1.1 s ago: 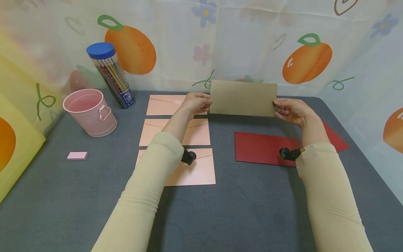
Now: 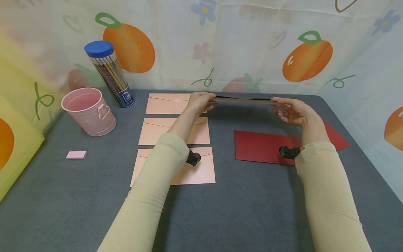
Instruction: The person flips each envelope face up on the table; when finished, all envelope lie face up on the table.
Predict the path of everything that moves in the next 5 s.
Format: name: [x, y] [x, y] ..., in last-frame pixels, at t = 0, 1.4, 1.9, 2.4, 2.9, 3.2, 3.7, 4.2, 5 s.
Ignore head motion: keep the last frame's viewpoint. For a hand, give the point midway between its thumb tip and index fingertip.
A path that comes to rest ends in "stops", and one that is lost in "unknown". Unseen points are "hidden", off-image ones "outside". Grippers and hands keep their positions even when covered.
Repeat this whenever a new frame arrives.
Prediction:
left hand: [211, 97] [207, 106] [206, 104] [204, 105] [204, 106] [207, 105] [228, 116] [237, 130] [237, 137]
right hand: [269, 99] [265, 104] [265, 105] [267, 105] [268, 104] [269, 106] [270, 119] [272, 135] [274, 141]

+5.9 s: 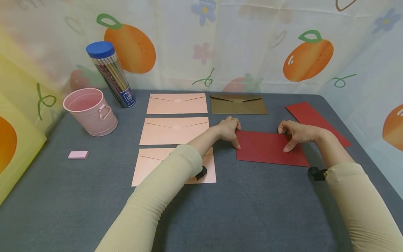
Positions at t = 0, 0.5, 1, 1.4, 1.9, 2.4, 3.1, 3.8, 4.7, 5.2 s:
dark red envelope: [271, 148] [271, 147] [268, 137] [261, 127] [249, 116] [253, 112] [249, 118] [246, 126] stops
left hand: [236, 139] [237, 135] [235, 123] [226, 119] [217, 113] [218, 109] [213, 116] [210, 124] stops
right hand: [276, 141] [277, 136] [279, 125] [278, 116] [279, 121] [281, 120] [277, 119] [272, 123] stops

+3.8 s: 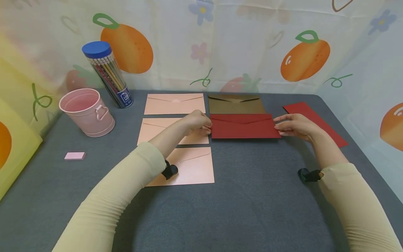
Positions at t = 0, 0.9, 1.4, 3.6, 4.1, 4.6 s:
left hand: [208, 125] [210, 124] [209, 125] [278, 131] [278, 133] [273, 129]

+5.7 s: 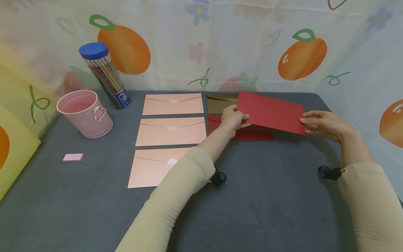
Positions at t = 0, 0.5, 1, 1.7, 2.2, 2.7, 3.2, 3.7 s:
bright red envelope: [271, 113] [263, 106] [260, 106] [252, 118] [251, 132] [254, 144] [251, 157] [250, 160]
left hand: [243, 112] [233, 107] [223, 109] [211, 113] [212, 121] [215, 132] [213, 144] [214, 146]
right hand: [296, 117] [291, 117] [291, 115] [284, 120] [282, 123] [277, 130] [276, 143] [273, 146]

